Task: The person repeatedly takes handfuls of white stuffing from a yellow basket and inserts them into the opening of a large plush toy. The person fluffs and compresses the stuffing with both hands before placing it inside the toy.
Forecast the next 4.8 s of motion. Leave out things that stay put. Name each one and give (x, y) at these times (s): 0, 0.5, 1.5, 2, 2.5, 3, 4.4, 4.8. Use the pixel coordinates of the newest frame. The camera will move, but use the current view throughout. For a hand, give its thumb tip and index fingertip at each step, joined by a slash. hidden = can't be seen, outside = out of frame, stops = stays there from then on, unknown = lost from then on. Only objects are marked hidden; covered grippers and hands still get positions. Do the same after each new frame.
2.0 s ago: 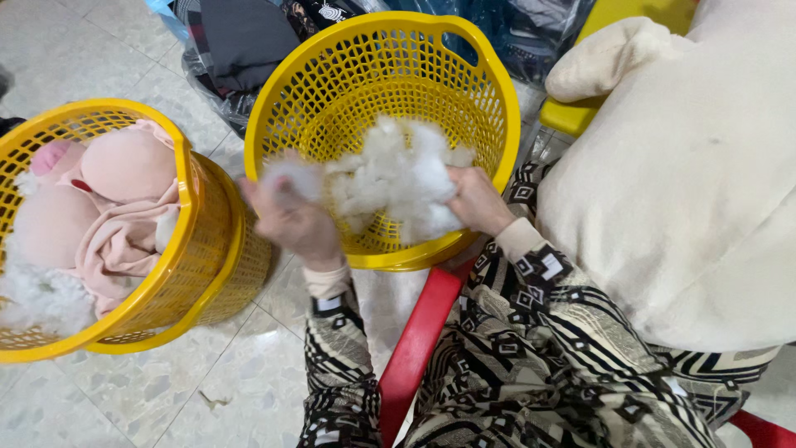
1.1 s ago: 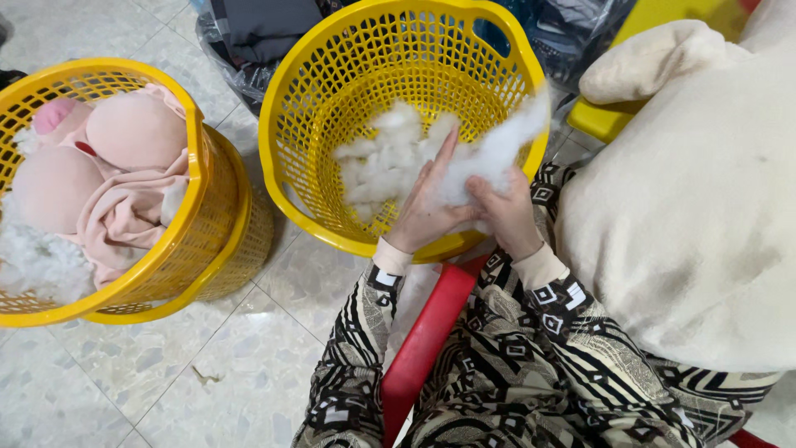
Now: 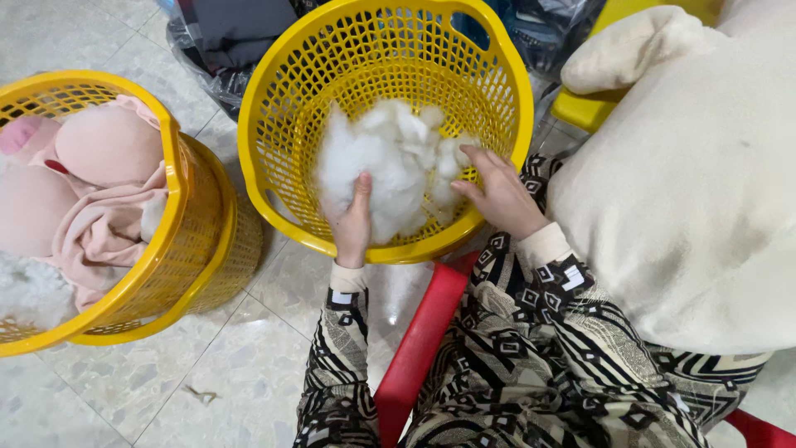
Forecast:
wad of white stuffing: (371, 177) (427, 188) (468, 178) (458, 173) (425, 197) (367, 190) (456, 181) (456, 166)
left hand: (370, 175)/(359, 161) (405, 178)/(407, 156) (364, 133)/(332, 103) (468, 201)/(456, 165) (421, 212)/(419, 200) (371, 198)/(362, 187) (300, 172)/(289, 147) (445, 221)/(418, 151)
right hand: (454, 188)/(463, 143) (423, 207)/(424, 192) (472, 182)/(471, 168) (468, 174)/(473, 163) (622, 99)/(616, 93) (477, 159)/(512, 90) (453, 187)/(459, 168) (467, 168)/(459, 150)

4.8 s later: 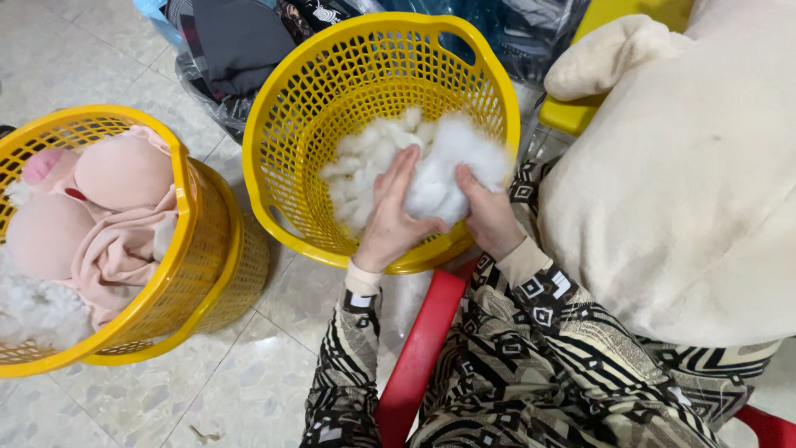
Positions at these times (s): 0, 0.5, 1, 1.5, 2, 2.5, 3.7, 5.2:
wad of white stuffing: (453, 168) (433, 197) (455, 189) (388, 188) (417, 205) (494, 150) (393, 186) (507, 129)
left hand: (444, 222)/(415, 155) (443, 206)/(443, 193) (430, 214)/(421, 182) (407, 197)/(388, 174) (377, 180)/(399, 158) (399, 199)/(372, 166) (397, 192)/(389, 180) (395, 215)/(381, 172)
right hand: (463, 169)/(455, 153) (455, 185)/(451, 176) (525, 130)/(516, 132) (451, 174)/(466, 116) (441, 220)/(432, 195) (479, 144)/(484, 133) (612, 75)/(617, 68) (497, 139)/(509, 126)

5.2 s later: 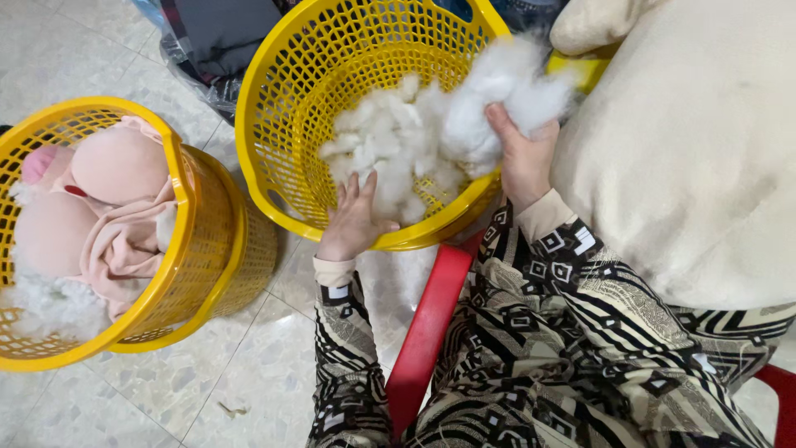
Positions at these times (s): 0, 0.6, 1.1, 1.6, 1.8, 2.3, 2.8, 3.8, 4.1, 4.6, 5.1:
wad of white stuffing: (498, 102) (418, 158) (428, 170) (337, 161) (332, 173) (405, 170) (431, 174) (426, 168) (432, 178) (408, 185) (405, 145)
left hand: (388, 203)/(370, 159) (427, 183)/(417, 158) (447, 186)/(437, 166) (358, 177)/(342, 159) (347, 181)/(331, 168) (404, 183)/(392, 150) (281, 221)/(304, 190) (445, 180)/(432, 143) (435, 190)/(433, 172) (406, 176)/(402, 159) (396, 164)/(389, 142)
right hand: (488, 114)/(500, 98) (440, 175)/(445, 120) (455, 158)/(456, 151) (534, 73)/(545, 68) (446, 175)/(437, 118) (402, 207)/(411, 130) (448, 181)/(439, 165) (429, 190)/(427, 160) (455, 154)/(460, 155) (573, 62)/(567, 70) (412, 194)/(429, 111)

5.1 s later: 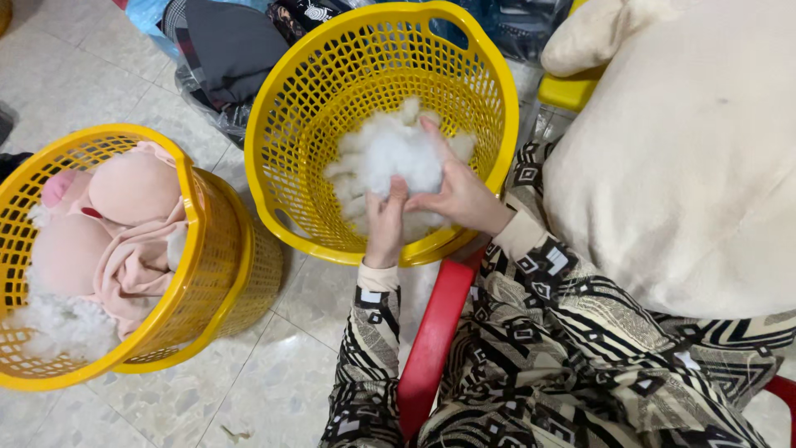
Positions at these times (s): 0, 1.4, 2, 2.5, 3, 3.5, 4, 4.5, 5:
wad of white stuffing: (403, 159) (431, 164) (418, 209) (355, 196) (411, 199) (426, 220) (372, 195) (381, 207) (460, 146)
left hand: (395, 177)/(388, 157) (446, 204)/(425, 167) (410, 223)/(413, 201) (354, 199)/(339, 183) (433, 217)/(399, 176) (409, 219)/(417, 203) (373, 192)/(335, 167) (336, 199)/(363, 200) (310, 193)/(306, 181)
right hand: (410, 206)/(425, 127) (429, 185)/(436, 133) (557, 66)/(551, 66) (438, 173)/(439, 110) (416, 206)/(414, 190) (491, 125)/(485, 128) (426, 175)/(419, 124) (406, 214)/(395, 202) (467, 158)/(463, 146)

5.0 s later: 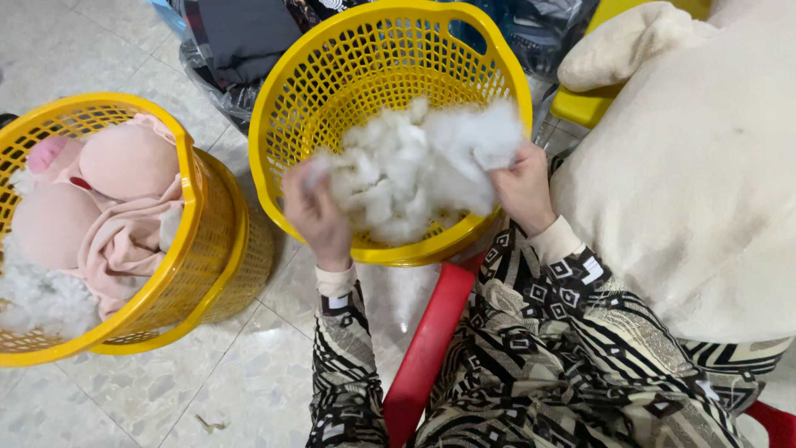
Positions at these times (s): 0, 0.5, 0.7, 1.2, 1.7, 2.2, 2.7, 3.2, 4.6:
wad of white stuffing: (473, 149) (442, 190) (454, 175) (431, 162) (410, 201) (436, 200) (492, 175) (447, 192) (451, 187)
left hand: (321, 186)/(318, 174) (449, 214)/(449, 195) (426, 214)/(426, 207) (382, 188)/(380, 201) (400, 201)/(375, 166) (418, 207)/(415, 195) (337, 197)/(324, 190) (459, 212)/(432, 169) (331, 198)/(318, 192)
right hand: (477, 162)/(474, 150) (451, 194)/(449, 176) (494, 160)/(491, 150) (494, 142)/(500, 105) (424, 212)/(426, 180) (459, 207)/(439, 191) (498, 167)/(502, 143) (449, 197)/(449, 182) (448, 204)/(443, 191)

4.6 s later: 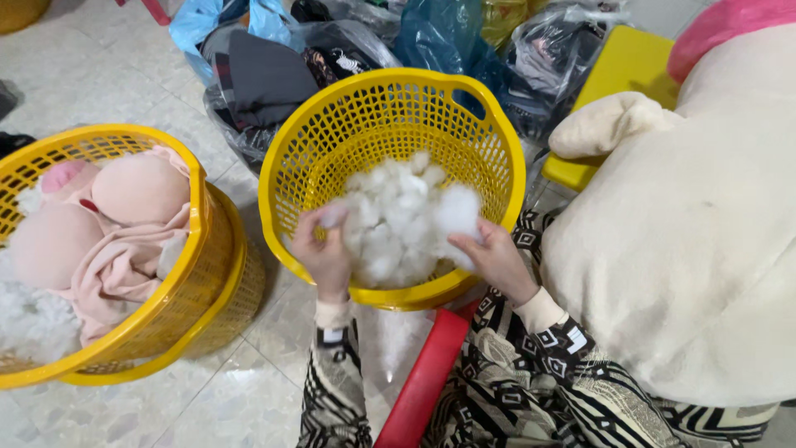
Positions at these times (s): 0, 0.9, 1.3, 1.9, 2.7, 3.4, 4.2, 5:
wad of white stuffing: (456, 221) (471, 227) (503, 220) (457, 247) (442, 233) (410, 191) stops
left hand: (344, 218)/(333, 211) (339, 196)/(334, 192) (459, 245)/(452, 210) (446, 252)/(444, 231) (420, 238)/(426, 232) (423, 211)/(408, 169) (679, 246)/(660, 177) (659, 276)/(658, 199)
right hand: (454, 237)/(449, 225) (473, 248)/(477, 238) (491, 234)/(492, 216) (472, 240)/(485, 204) (498, 219)/(502, 207) (788, 243)/outside (662, 242)/(670, 223) (684, 235)/(681, 225)

